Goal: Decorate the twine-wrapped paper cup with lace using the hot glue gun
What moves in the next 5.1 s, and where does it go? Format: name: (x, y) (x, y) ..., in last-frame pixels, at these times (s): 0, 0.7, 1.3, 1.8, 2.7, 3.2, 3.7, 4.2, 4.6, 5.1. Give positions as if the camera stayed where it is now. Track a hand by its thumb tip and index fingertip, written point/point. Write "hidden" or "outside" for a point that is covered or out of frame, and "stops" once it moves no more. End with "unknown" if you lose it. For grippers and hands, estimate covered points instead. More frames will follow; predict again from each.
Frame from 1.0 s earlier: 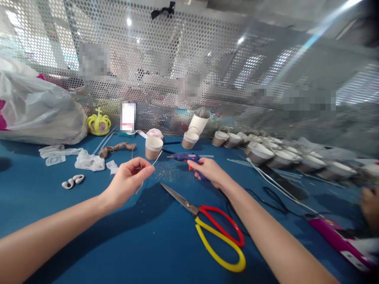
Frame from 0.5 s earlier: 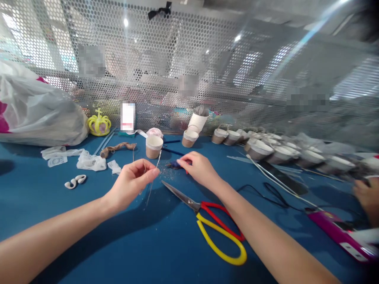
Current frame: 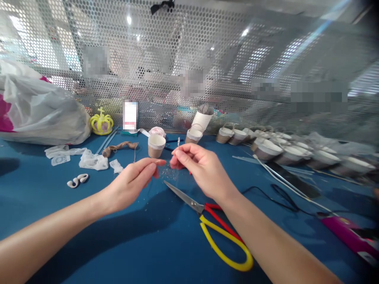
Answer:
blue hot glue gun: (188, 164) (196, 163) stops
thin white strip with twine: (175, 159) (164, 171) (164, 172) (163, 173) (161, 173) (161, 174) (161, 174) (161, 173) (163, 171) (162, 174)
left hand: (157, 166)/(165, 167) (157, 170)/(157, 173) (157, 171)/(155, 175) (156, 172)/(156, 176) (156, 172)/(154, 176) (155, 172)/(154, 176) (154, 173)/(154, 175) (153, 168)/(153, 171) stops
right hand: (173, 153)/(172, 158) (168, 171)/(168, 174) (167, 170)/(170, 177) (166, 173)/(168, 178) (163, 177)/(166, 181) (164, 175)/(166, 182) (164, 175)/(167, 182) (166, 175)/(169, 182) (167, 172)/(169, 179) (168, 176)/(168, 184)

